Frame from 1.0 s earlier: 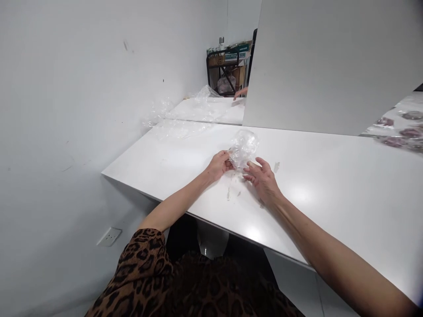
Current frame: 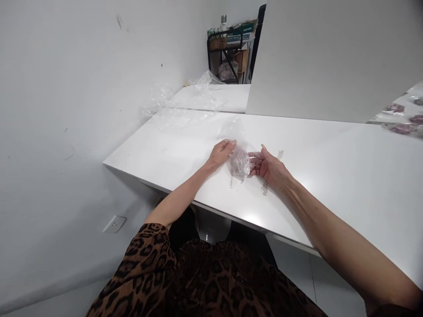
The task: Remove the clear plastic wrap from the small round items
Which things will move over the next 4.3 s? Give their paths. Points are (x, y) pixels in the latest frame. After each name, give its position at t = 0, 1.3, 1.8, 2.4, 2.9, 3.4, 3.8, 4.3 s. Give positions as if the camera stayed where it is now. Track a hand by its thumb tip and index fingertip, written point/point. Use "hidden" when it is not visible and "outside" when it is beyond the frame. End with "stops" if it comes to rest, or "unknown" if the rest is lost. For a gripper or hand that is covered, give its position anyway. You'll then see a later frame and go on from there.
clear plastic wrap: (239, 158) (255, 167) (238, 169) (232, 149) (241, 105) (178, 70) (182, 144) (185, 168)
small round brown item in packet: (241, 164) (256, 171) (247, 164) (241, 166) (236, 168) (236, 168) (230, 170) (225, 170)
left hand: (239, 140)/(232, 150) (263, 187)/(256, 179) (241, 123)/(241, 132) (227, 75)/(247, 80) (205, 5)/(227, 27) outside (115, 122)/(130, 121) (135, 155)/(138, 156)
right hand: (258, 143)/(249, 156) (258, 152)/(265, 154) (266, 144)/(262, 148) (266, 143)/(262, 151) (254, 155)/(261, 150) (253, 154)/(258, 147) (224, 174)/(227, 159) (221, 176)/(222, 167)

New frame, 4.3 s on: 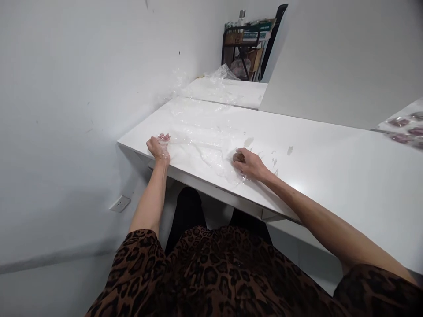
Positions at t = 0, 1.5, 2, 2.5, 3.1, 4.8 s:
clear plastic wrap: (197, 154) (190, 151) (187, 148) (188, 151) (216, 153) (210, 91)
small round brown item in packet: (238, 158) (297, 162) (377, 165) hidden hidden hidden
left hand: (152, 135)/(154, 137) (153, 135)/(153, 137) (158, 140)/(152, 140) (158, 138)/(152, 140) (209, 158)/(204, 150) unknown
right hand: (234, 163)/(235, 155) (292, 170)/(312, 171) (372, 156)/(394, 162) (352, 145)/(360, 149) (234, 170)/(230, 158) (248, 162)/(240, 163)

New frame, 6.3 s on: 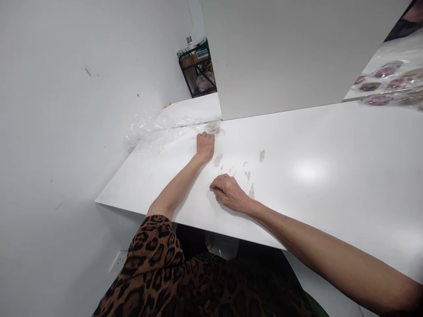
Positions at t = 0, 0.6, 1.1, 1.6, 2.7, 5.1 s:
clear plastic wrap: (211, 129) (222, 145) (217, 146) (214, 161) (240, 178) (211, 170)
small round tan item in packet: hidden hidden hidden hidden (214, 169) (231, 162)
left hand: (210, 143)/(213, 140) (221, 156)/(220, 132) (216, 151)/(215, 142) (200, 149)/(196, 153) (199, 155)/(195, 144) (218, 111)/(215, 119)
right hand: (219, 190)/(211, 193) (219, 189)/(211, 193) (220, 180)/(211, 176) (232, 164)/(231, 163) (230, 158)/(245, 158) (240, 155)/(242, 152)

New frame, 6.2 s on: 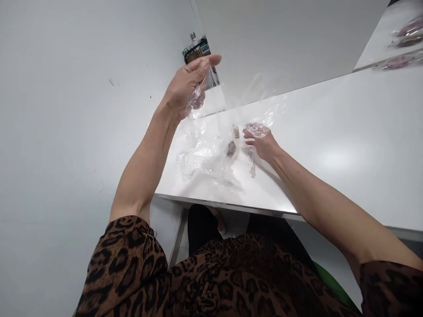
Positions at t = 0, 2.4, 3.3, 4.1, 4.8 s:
clear plastic wrap: (211, 145) (174, 147) (178, 151) (179, 148) (202, 162)
small round tan item in packet: (231, 149) (245, 144) (230, 163) hidden hidden
left hand: (207, 57)/(217, 61) (162, 154)/(165, 154) (163, 154)/(166, 155) (162, 153)/(166, 154) (209, 177)/(207, 169)
right hand: (241, 131)/(247, 127) (255, 139)/(265, 140) (227, 172)/(226, 157) unknown

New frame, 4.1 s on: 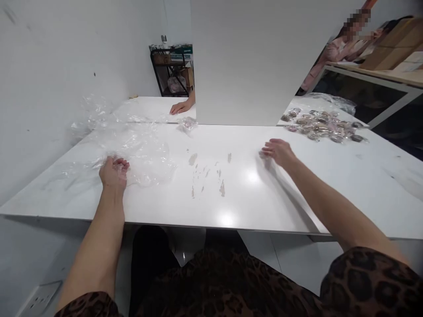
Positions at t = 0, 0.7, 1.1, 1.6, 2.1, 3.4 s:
clear plastic wrap: (135, 154) (172, 177) (136, 114) stops
clear plastic wrap: (188, 126) (188, 126) (188, 126) (188, 126) (192, 132) (209, 164)
small round pink items in packets: (188, 126) (188, 126) (188, 126) (188, 126) hidden (195, 160)
left hand: (107, 157)/(114, 159) (180, 195)/(176, 184) (127, 122)/(123, 121) (180, 127)/(173, 114) (185, 131)/(187, 130) (190, 147)/(198, 150)

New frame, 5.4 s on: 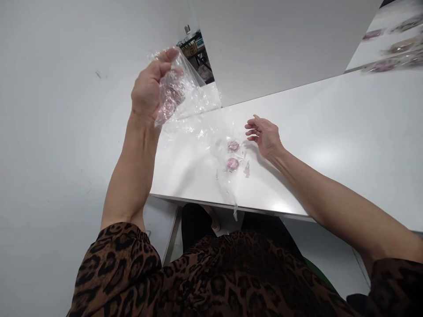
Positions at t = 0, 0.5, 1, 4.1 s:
clear plastic wrap: (192, 110) hidden hidden (145, 127)
right hand: (251, 113)/(250, 123) (233, 144)/(231, 139) (232, 150)/(238, 149) (214, 115)/(215, 107)

